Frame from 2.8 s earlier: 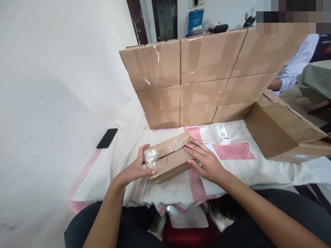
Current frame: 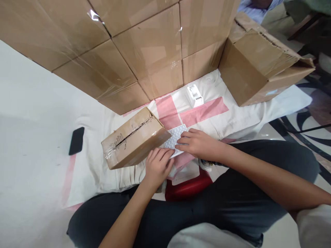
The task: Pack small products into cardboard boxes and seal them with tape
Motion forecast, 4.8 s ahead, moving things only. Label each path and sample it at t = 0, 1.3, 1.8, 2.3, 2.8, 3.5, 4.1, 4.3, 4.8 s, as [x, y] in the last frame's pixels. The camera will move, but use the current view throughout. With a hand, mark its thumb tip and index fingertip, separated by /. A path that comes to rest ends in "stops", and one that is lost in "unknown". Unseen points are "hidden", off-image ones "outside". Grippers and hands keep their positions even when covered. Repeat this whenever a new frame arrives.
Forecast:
taped cardboard box with scribbles: [134, 138] [134, 138] [134, 138] [134, 138] [134, 138] [135, 143] [135, 145] stops
white sheet of labels: [176, 140] [177, 142] [188, 128] [190, 135] [198, 131] stops
small white label sticker: hidden hidden [170, 151] [171, 152] [172, 154] [181, 132] [163, 143] [162, 144] [163, 147]
left hand: [172, 158]/[175, 152] [171, 152]/[172, 158] [166, 150]/[168, 157] [168, 152]/[170, 157] [169, 154]/[170, 158] [113, 140]/[103, 131] [117, 142]/[106, 132] [117, 142]/[105, 132] [117, 142]/[108, 132]
right hand: [183, 150]/[178, 149] [185, 151]/[183, 154] [206, 123]/[196, 119] [198, 122]/[193, 111] [183, 141]/[181, 139] [180, 133]/[175, 133] [167, 143]/[166, 144] [166, 145]/[164, 145] [168, 182]/[162, 158]

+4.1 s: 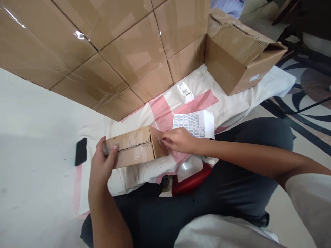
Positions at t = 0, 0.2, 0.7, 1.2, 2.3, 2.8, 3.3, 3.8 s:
taped cardboard box with scribbles: [134, 146] [135, 146] [136, 147] [133, 151] outside [274, 78] [247, 68] hidden
left hand: [117, 145]/[105, 138] [116, 145]/[105, 138] [117, 145]/[108, 137] [118, 145]/[111, 137] [128, 142]/[127, 139] [132, 142]/[129, 140] [133, 140]/[131, 138] [131, 139]/[130, 137]
right hand: [164, 140]/[163, 141] [163, 141]/[161, 142] [169, 176]/[160, 155] [160, 173]/[152, 136] outside [271, 105]/[327, 79] [244, 91]/[290, 65] unknown

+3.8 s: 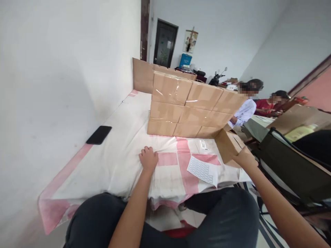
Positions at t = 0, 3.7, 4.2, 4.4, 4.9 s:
small plain cardboard box: hidden [142, 104] [153, 124] [161, 140] [178, 153]
blue and yellow product pouch: hidden [131, 113] [133, 138] [135, 162] [170, 198]
left hand: [155, 152]/[152, 150] [124, 106]/[129, 107] [114, 133]/[95, 121] [137, 162]/[123, 150] [169, 194]/[162, 163]

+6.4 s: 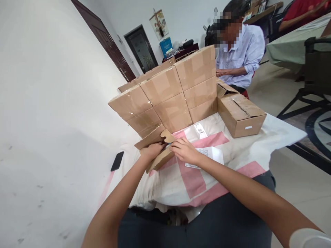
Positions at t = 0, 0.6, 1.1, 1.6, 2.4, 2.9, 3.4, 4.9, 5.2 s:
small plain cardboard box: [158, 149] [165, 153] [168, 157] [166, 157] [164, 158] [164, 159] [164, 160] [162, 159] [161, 159]
left hand: [163, 148]/[167, 145] [143, 149]/[144, 140] [166, 166]/[163, 153] [164, 166]/[161, 155] [164, 166]/[161, 156] [164, 166]/[161, 156] [163, 166]/[161, 156] [163, 167]/[159, 157] [162, 167]/[158, 157]
right hand: [174, 151]/[170, 150] [175, 145]/[176, 131] [199, 124]/[199, 122] [200, 127]/[202, 130] [200, 126]/[204, 130] [199, 127]/[202, 133] [201, 131]/[203, 135] [198, 136]/[202, 133] [200, 133]/[203, 132]

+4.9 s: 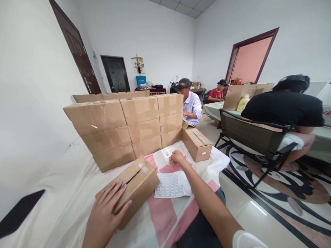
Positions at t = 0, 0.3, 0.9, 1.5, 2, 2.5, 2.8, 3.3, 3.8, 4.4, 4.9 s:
right hand: [168, 159]/[172, 156] [169, 157]/[172, 156] [170, 160]/[174, 158] [169, 160]/[175, 161] [170, 162]/[173, 162] [170, 162]/[172, 162] [171, 162]/[172, 163] [171, 159]/[177, 160] unknown

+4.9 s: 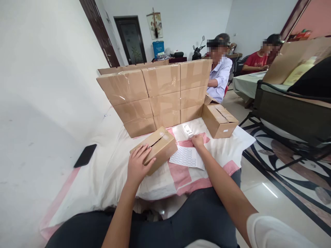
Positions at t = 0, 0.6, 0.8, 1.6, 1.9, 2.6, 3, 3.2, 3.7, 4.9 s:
small plain cardboard box: [155, 149] [155, 150] [157, 151] [148, 151] [148, 151] [151, 152] [151, 154] [150, 155] [148, 156] [144, 147]
strip of clear tape: hidden [186, 130] [183, 132] [157, 158] [129, 158] [135, 165] [139, 155] [139, 154] [140, 154] hidden
left hand: [154, 158]/[151, 150] [154, 159]/[152, 149] [155, 160]/[155, 150] [153, 161]/[156, 162] [123, 161]/[128, 162] [137, 166]/[135, 169] [144, 158]/[136, 158] [143, 158]/[135, 157] [140, 153]/[140, 151] [139, 160]/[133, 140]
right hand: [192, 141]/[194, 140] [189, 132]/[193, 138] [185, 135]/[189, 143] [161, 160]/[166, 165] [160, 158]/[169, 160] [155, 148]/[151, 140] [157, 149]/[153, 141] [157, 148]/[153, 141] [157, 148]/[152, 140] [178, 147]/[179, 143]

